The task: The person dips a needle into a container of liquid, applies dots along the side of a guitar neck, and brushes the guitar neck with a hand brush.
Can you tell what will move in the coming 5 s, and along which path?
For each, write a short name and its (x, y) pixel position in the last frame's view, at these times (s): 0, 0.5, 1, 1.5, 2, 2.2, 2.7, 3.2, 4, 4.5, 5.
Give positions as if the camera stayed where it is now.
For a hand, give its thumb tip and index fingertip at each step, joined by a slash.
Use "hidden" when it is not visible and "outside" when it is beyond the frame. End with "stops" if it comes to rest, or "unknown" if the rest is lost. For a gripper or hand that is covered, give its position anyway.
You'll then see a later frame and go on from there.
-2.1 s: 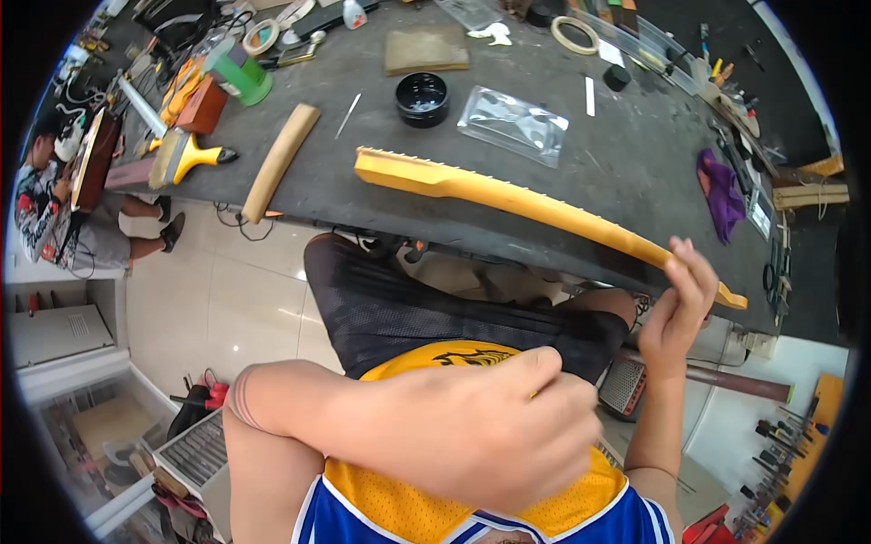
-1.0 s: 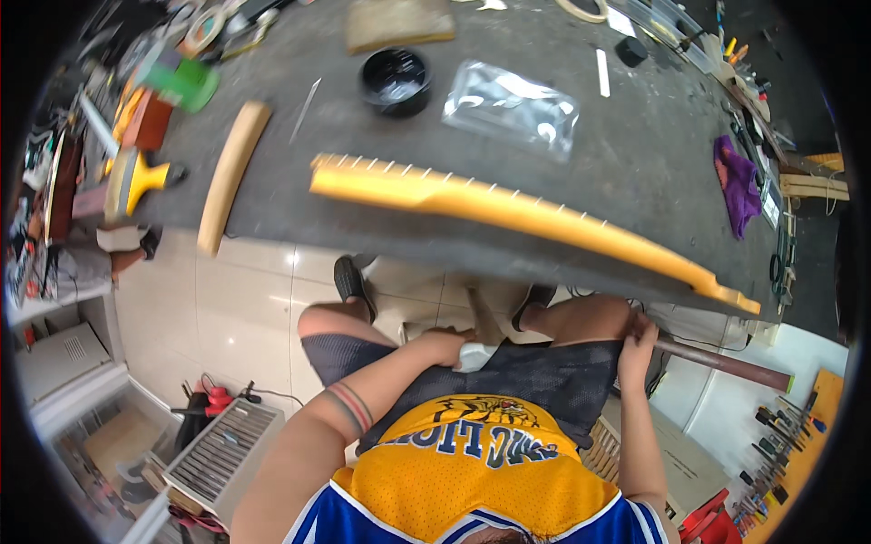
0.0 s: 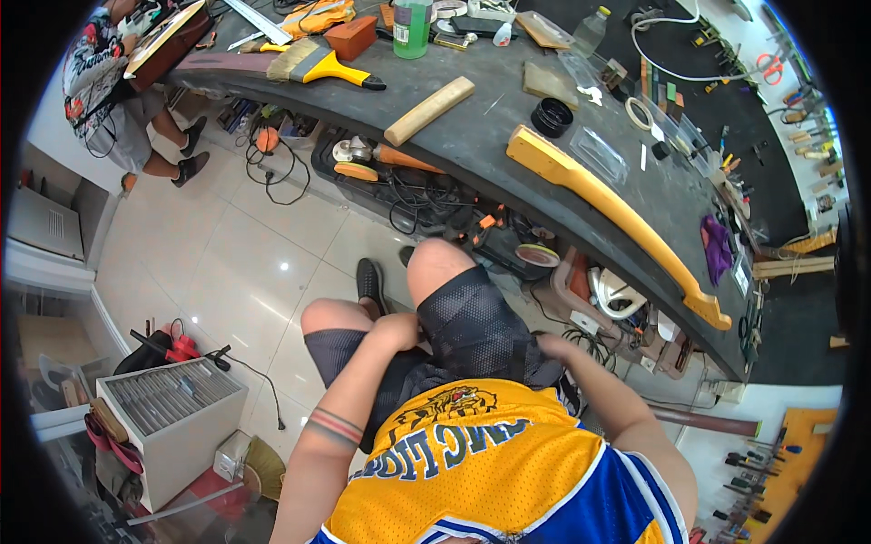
yellow wooden guitar neck: (629, 222) (629, 222) (629, 222) (629, 222) (596, 236) (576, 233) (569, 240) (591, 265) stops
round black container: (551, 117) (551, 117) (551, 117) (551, 117) (551, 117) (551, 117) (551, 117) (551, 117) (552, 119) (576, 115) (611, 133)
thin metal needle: (487, 112) (487, 112) (487, 112) (487, 112) (487, 112) (487, 112) (487, 112) (494, 99) (505, 78) (569, 100) (575, 127)
left hand: (420, 334)/(415, 327) (379, 234)/(378, 237) (380, 273)/(378, 265) (365, 244)/(366, 237) (402, 130)/(403, 114) (449, 85)/(449, 75) (477, 104)/(469, 98) (483, 110)/(470, 103) (490, 80)/(494, 63) (553, 93)/(545, 88) (562, 125)/(554, 120)
right hand: (524, 341)/(520, 345) (490, 316)/(486, 324) (517, 276)/(508, 280) (646, 268)/(638, 244) (636, 254)/(647, 246) (619, 247)/(632, 238) (617, 248)/(629, 230) (620, 200)/(634, 195) (550, 140)/(548, 93) (572, 138)/(575, 89) (606, 157)/(609, 110)

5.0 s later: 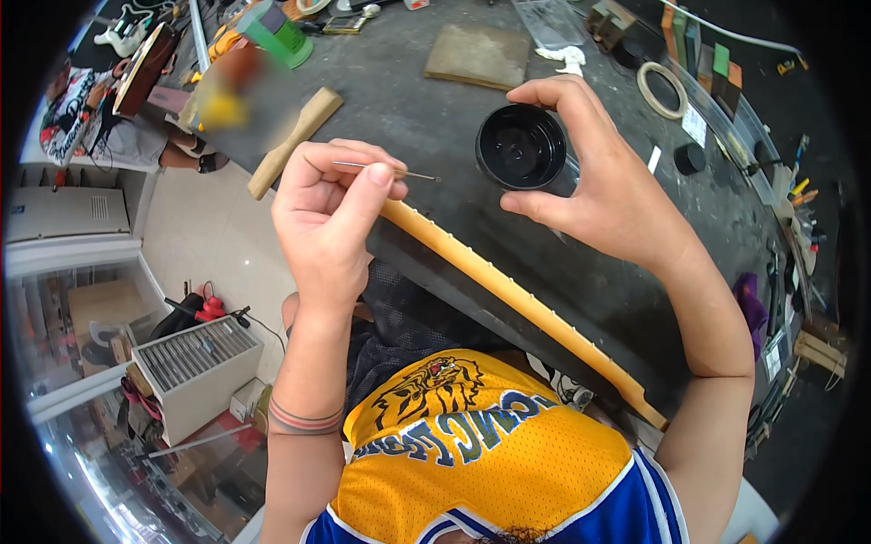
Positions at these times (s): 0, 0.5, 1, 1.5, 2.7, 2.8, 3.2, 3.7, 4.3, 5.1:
round black container: (523, 147) (625, 203) (661, 290) (656, 309) (657, 326) (658, 326) (652, 317) (646, 321) stops
thin metal needle: (389, 170) (406, 184) (400, 179) (646, 305) (646, 306) (648, 306) (650, 322) (652, 336) (633, 378) (629, 375)
left hand: (380, 164)/(360, 161) (375, 172)/(372, 166) (365, 164)/(366, 159) (612, 293)/(614, 278) (634, 308)/(632, 298) (636, 309)/(634, 298) (640, 307)/(632, 298) (644, 323)/(632, 311) (621, 378)/(605, 369) (607, 372)/(607, 373)
right hand: (519, 189)/(523, 99) (597, 250)/(629, 152) (636, 322)/(671, 250) (633, 337)/(669, 271) (629, 352)/(672, 284) (630, 350)/(672, 284) (633, 343)/(667, 279) (632, 349)/(661, 284) stops

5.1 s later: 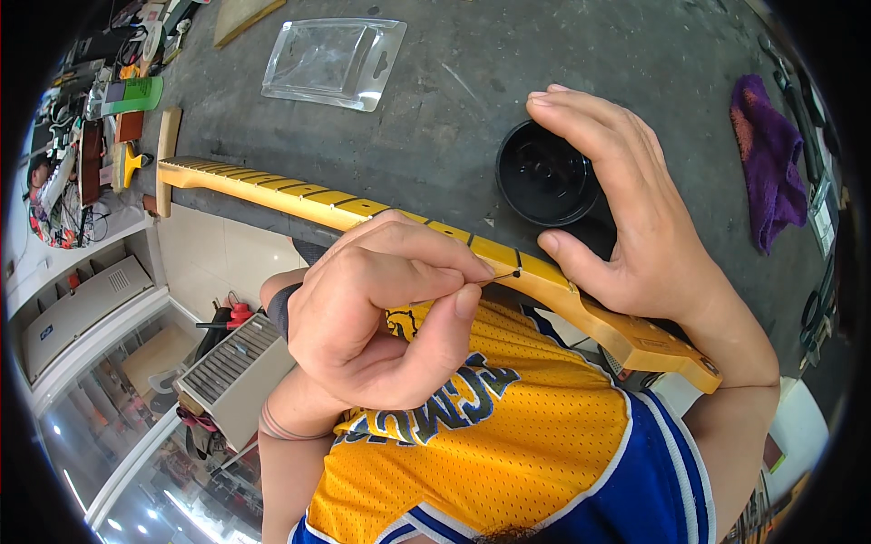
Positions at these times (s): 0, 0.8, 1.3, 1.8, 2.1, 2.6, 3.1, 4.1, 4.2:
round black container: (547, 173) (546, 174) (545, 175) (545, 174) (546, 174) (546, 174) (552, 174) (566, 175) (566, 175)
thin metal needle: (479, 282) (476, 287) (477, 286) (475, 288) (475, 283) (479, 287) (473, 282) (499, 172) (499, 170)
left hand: (461, 279)/(438, 283) (462, 283)/(439, 283) (465, 282)/(438, 284) (465, 283)/(439, 283) (458, 279)/(435, 278) (467, 283)/(441, 285) (462, 279)/(433, 279) (484, 181)/(485, 167) (486, 181)/(486, 167)

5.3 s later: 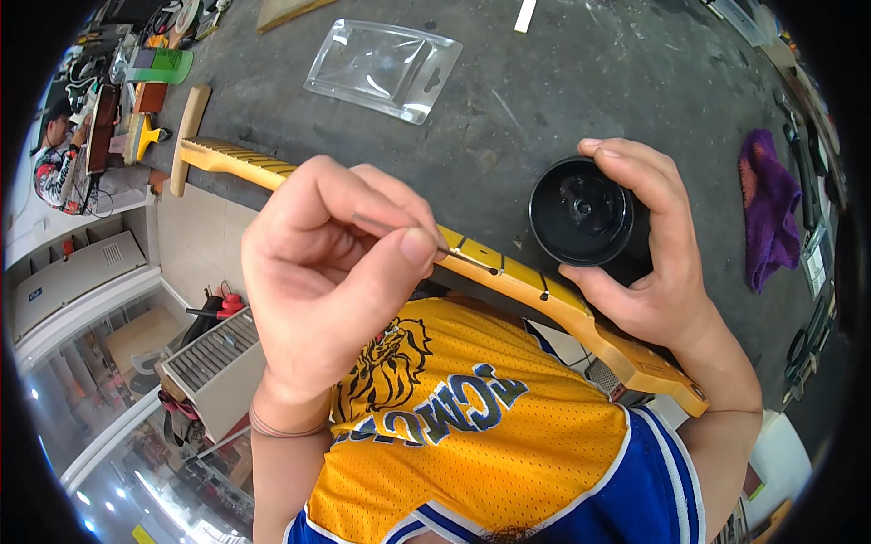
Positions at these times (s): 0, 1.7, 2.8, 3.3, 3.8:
thin metal needle: (433, 246) (452, 266) (402, 249) stops
left hand: (425, 230)/(396, 221) (448, 268)/(430, 259) (400, 246)/(377, 242) stops

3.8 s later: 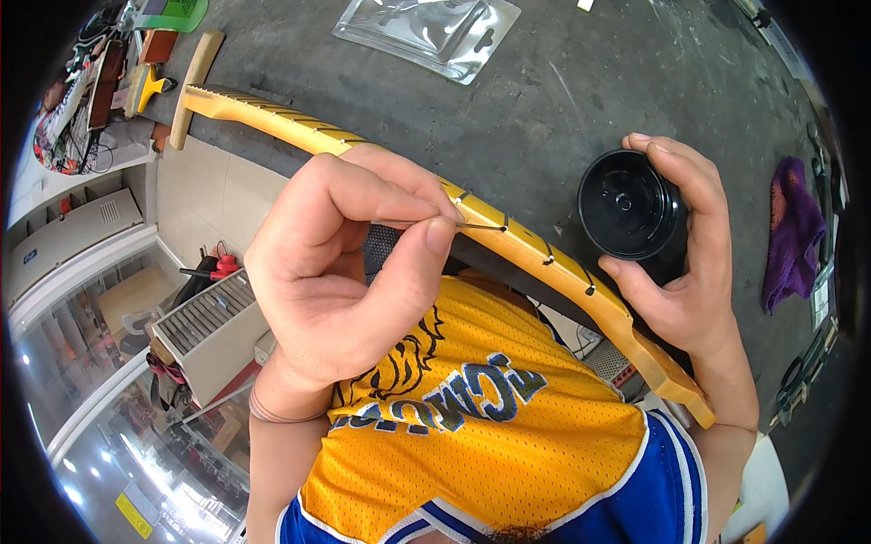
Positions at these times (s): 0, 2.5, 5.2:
thin metal needle: (445, 223) (444, 223) (493, 258)
left hand: (444, 224)/(413, 214) (440, 221)/(415, 213) (490, 261)/(460, 255)

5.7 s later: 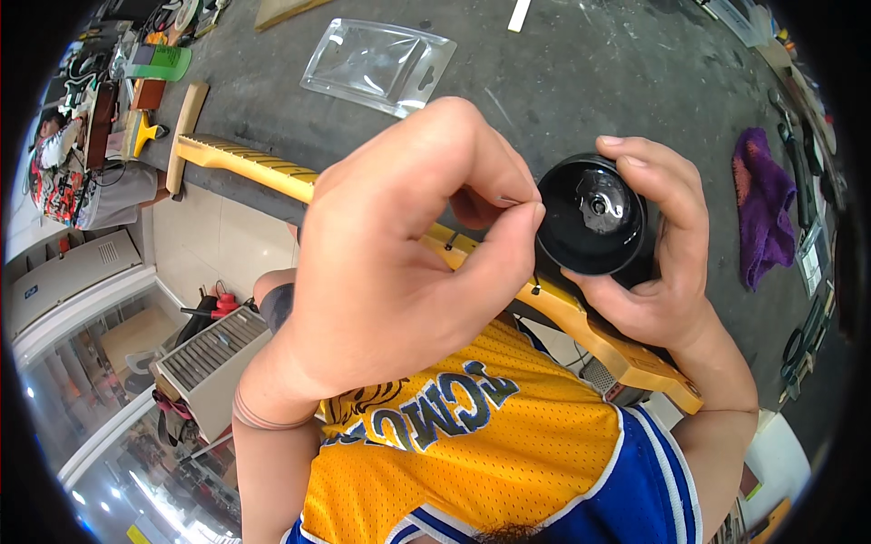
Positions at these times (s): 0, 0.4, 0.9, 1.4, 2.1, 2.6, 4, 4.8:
round black container: (591, 215) (597, 224) (591, 226) (577, 212) (572, 213) hidden (572, 212) hidden
thin metal needle: (525, 204) (535, 206) (529, 219) (439, 262) (443, 260) (441, 258) (442, 259) (434, 268)
left hand: (511, 212)/(509, 199) (527, 214)/(519, 201) (520, 208)/(493, 191) (437, 261)/(399, 249) (437, 267)/(406, 257) (434, 264)/(405, 254) (436, 267)/(405, 258) (435, 272)/(405, 264)
right hand: (580, 249)/(615, 159) (585, 254)/(629, 167) (579, 262)/(616, 166) (581, 256)/(594, 156) (577, 256)/(590, 157) unknown

